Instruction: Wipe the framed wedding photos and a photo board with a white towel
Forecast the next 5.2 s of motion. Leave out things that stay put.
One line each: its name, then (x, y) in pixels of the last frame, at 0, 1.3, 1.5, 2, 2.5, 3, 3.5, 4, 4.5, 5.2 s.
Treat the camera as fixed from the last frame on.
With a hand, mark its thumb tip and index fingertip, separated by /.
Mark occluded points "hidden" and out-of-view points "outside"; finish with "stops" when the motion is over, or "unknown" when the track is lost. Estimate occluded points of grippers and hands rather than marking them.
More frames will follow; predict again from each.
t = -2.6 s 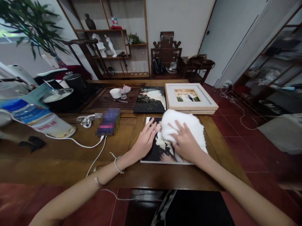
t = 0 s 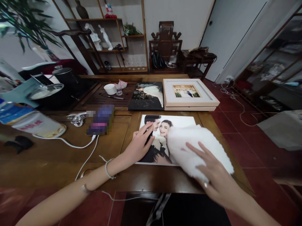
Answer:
white fluffy towel: (198, 151) (195, 147) (192, 124) (193, 163) (191, 120) (193, 170) (188, 120) (185, 168) (191, 123) (187, 144)
right hand: (199, 175)/(195, 177) (198, 168)/(193, 171) (188, 135)/(185, 135) (197, 191)/(193, 195) (186, 128)/(181, 128) (199, 197)/(192, 201) (180, 130)/(176, 129) (192, 198)/(182, 199) (185, 135)/(180, 133) (186, 165)/(179, 164)

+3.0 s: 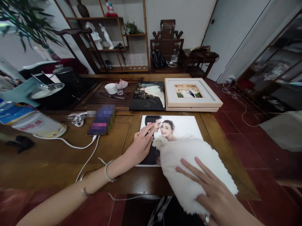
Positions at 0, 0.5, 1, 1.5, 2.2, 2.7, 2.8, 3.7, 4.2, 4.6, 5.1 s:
white fluffy towel: (196, 173) (190, 121) (188, 170) (193, 124) (189, 145) (188, 144) (185, 164) (183, 167) (187, 130) (176, 168) (204, 148)
left hand: (152, 137)/(158, 127) (152, 137)/(159, 127) (152, 136)/(158, 126) (153, 139)/(160, 128) (156, 141)/(157, 127) (155, 138)/(156, 125) (154, 137)/(156, 125) (152, 137)/(157, 125) (152, 136)/(157, 125) (151, 133)/(153, 122) (156, 141)/(159, 130)
right hand: (203, 201)/(196, 205) (182, 130)/(178, 130) (195, 202)/(185, 202) (188, 136)/(182, 134) (189, 167)/(181, 166) (182, 168)/(177, 167) (185, 190)/(179, 190) (177, 195)/(174, 194) (174, 144)/(169, 139) (177, 202)/(171, 199) (197, 161)/(193, 165)

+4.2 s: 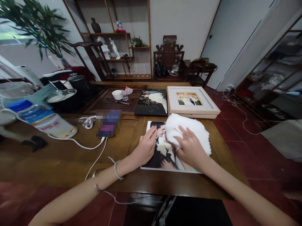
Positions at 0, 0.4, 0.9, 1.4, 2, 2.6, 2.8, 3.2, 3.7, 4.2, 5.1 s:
white fluffy towel: (188, 134) (178, 170) (203, 150) (163, 130) (206, 144) (197, 133) (196, 128) (204, 183) (196, 128) (196, 177) (189, 178)
left hand: (155, 140)/(160, 129) (155, 136)/(157, 126) (160, 143)/(163, 133) (159, 144)/(163, 136) (158, 142)/(162, 133) (159, 145)/(163, 134) (160, 144)/(162, 132) stops
right hand: (177, 147)/(172, 143) (179, 201)/(174, 199) (197, 162)/(194, 167) (153, 124)/(156, 131) (207, 161)/(202, 162) (193, 139)/(192, 142) (193, 133)/(192, 137) (211, 215)/(211, 222) (191, 132)/(190, 136) (201, 206)/(195, 208) (196, 208)/(187, 207)

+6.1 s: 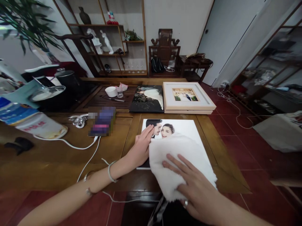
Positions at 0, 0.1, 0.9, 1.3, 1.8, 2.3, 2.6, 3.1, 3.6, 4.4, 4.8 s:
white fluffy towel: (181, 165) (183, 145) (185, 163) (176, 125) (185, 173) (196, 138) (169, 156) (198, 144) (160, 124) (195, 173) (180, 130)
left hand: (152, 141)/(157, 128) (152, 139)/(157, 128) (152, 139)/(156, 128) (152, 139)/(157, 128) (152, 139)/(157, 128) (152, 138)/(156, 128) (148, 132)/(151, 122) (156, 141)/(158, 131) (155, 140)/(159, 131) (154, 139)/(157, 128) (153, 139)/(157, 129)
right hand: (182, 196)/(176, 196) (180, 166)/(173, 165) (183, 188)/(175, 188) (166, 126)/(167, 132) (177, 200)/(169, 197) (181, 147)/(177, 143) (161, 185)/(154, 178) (190, 149)/(189, 156) (150, 118)/(151, 125) (202, 200)/(197, 205) (170, 134)/(171, 140)

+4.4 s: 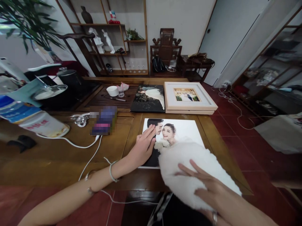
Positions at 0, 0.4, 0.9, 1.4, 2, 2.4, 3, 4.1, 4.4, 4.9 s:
white fluffy towel: (196, 173) (181, 130) (185, 161) (184, 135) (190, 162) (191, 144) (193, 141) (199, 140) (199, 178) (188, 127)
right hand: (203, 200)/(198, 205) (171, 134)/(172, 139) (181, 182)/(171, 182) (177, 140)/(176, 147) (189, 183)/(183, 185) (187, 153)/(185, 157) (188, 152)/(186, 155) (195, 144)/(194, 148) (205, 207)/(201, 213) (179, 125)/(179, 130)

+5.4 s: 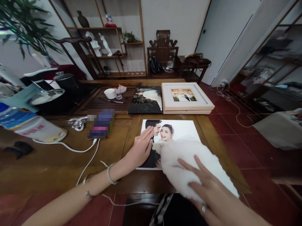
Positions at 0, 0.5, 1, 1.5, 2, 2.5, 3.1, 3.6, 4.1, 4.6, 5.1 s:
white fluffy towel: (196, 171) (190, 130) (199, 149) (186, 133) (185, 149) (178, 137) (183, 160) (181, 140) (181, 148) (178, 147) (178, 146)
right hand: (195, 193)/(188, 195) (183, 133)/(183, 138) (198, 171)/(196, 175) (182, 144)/(178, 144) (180, 172)/(176, 173) (174, 153)/(168, 151) (181, 185)/(176, 187) (178, 157)/(171, 156) (177, 169)/(171, 169) (176, 167)/(170, 168) (175, 168)/(169, 167)

